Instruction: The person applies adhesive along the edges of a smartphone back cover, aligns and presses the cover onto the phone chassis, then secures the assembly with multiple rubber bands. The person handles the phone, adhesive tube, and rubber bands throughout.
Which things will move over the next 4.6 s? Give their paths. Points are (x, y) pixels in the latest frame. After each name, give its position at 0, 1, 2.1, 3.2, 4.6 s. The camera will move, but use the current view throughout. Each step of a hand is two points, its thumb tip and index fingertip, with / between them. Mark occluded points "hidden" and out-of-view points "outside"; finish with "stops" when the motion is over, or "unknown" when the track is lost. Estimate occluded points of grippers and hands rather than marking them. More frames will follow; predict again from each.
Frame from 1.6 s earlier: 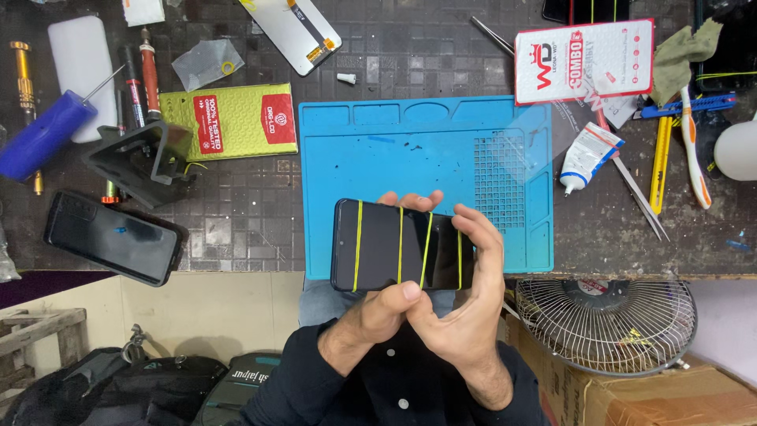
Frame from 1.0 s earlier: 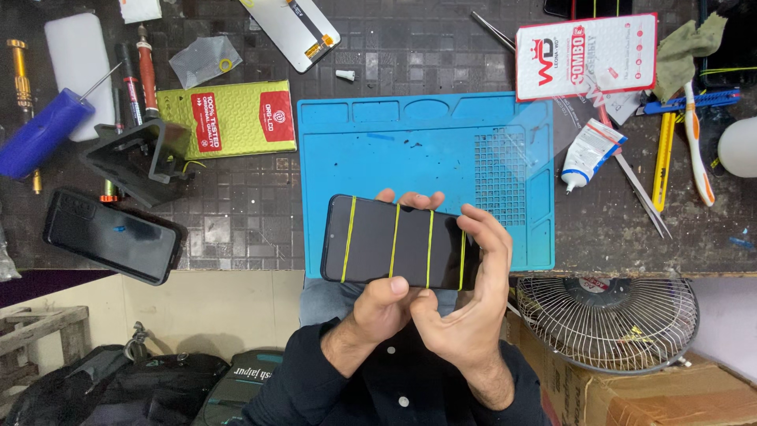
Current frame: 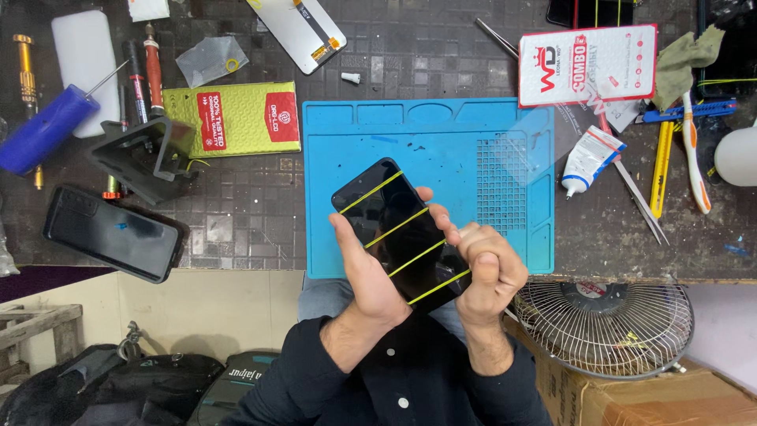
black smartphone wrapped with yellow bands: (402, 234) (394, 213) (387, 214) (385, 219) (381, 236)
left hand: (324, 213)/(426, 198) (332, 184)/(419, 170) (330, 188)/(414, 179) (333, 200)/(399, 182) (329, 185)/(422, 210)
right hand: (485, 253)/(469, 266) (480, 184)/(539, 140) outside outside (719, 163)/(720, 164)

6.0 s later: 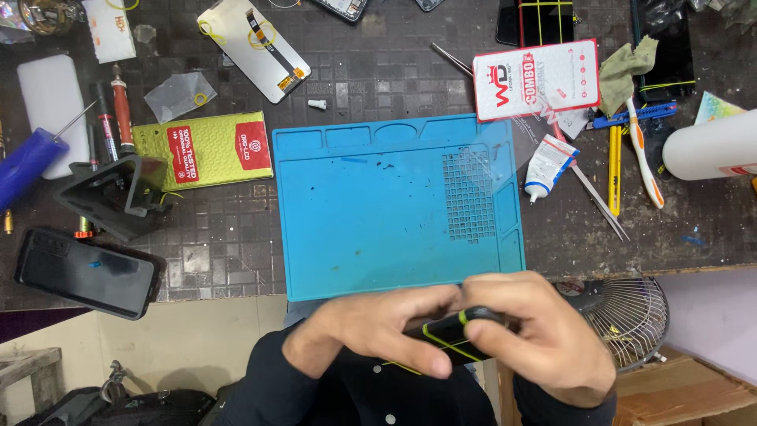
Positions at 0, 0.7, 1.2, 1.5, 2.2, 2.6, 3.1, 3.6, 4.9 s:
black smartphone wrapped with yellow bands: (455, 336) (465, 342) (461, 299) (454, 313) (403, 275) (414, 278) (426, 321) (421, 286) (395, 267)
yellow rubber band: (455, 331) (569, 355) (522, 349) (491, 323) (433, 268) (429, 274) (428, 315) (429, 286) (405, 266)
left hand: (443, 370)/(443, 335) (433, 349)/(485, 305) (480, 326)/(515, 336) (469, 322)/(448, 295) (372, 230)/(419, 233) (386, 234)/(439, 231) (399, 283)/(404, 261) (356, 228)/(447, 212) (327, 222)/(401, 213)
right hand: (479, 331)/(478, 327) (747, 375)/(721, 350) (680, 377)/(635, 272) (584, 315)/(544, 237) (540, 292)/(510, 262) (527, 312)/(494, 288) (469, 298)/(470, 285) (501, 307)/(480, 290) (442, 333)/(458, 299)

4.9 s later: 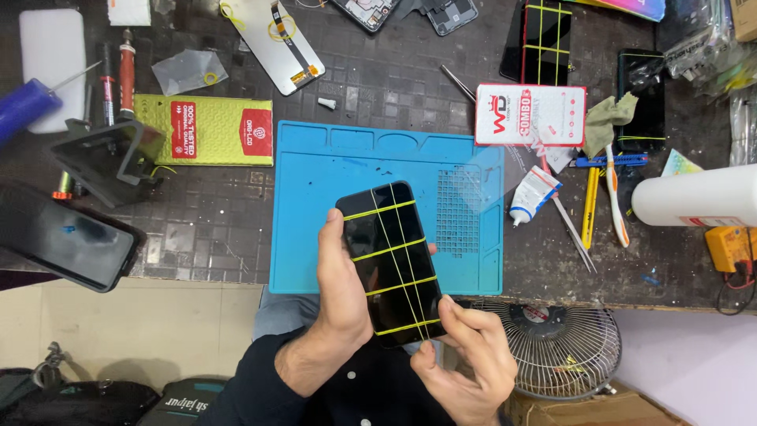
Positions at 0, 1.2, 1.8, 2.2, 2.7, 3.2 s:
black smartphone wrapped with yellow bands: (392, 263) (406, 318) (399, 304) (395, 303) (394, 281) (370, 256)
yellow rubber band: (402, 263) (424, 324) (414, 305) (408, 305) (407, 282) (386, 255)
left hand: (333, 209)/(405, 211) (385, 232)/(456, 284) (366, 225)/(435, 251) (364, 226)/(430, 252) (351, 207)/(424, 226) (301, 199)/(382, 187)
right hand: (427, 334)/(447, 301) (457, 219)/(446, 250) (465, 227)/(448, 227) (456, 229)/(435, 227) (438, 257)/(442, 210) (412, 323)/(432, 295)

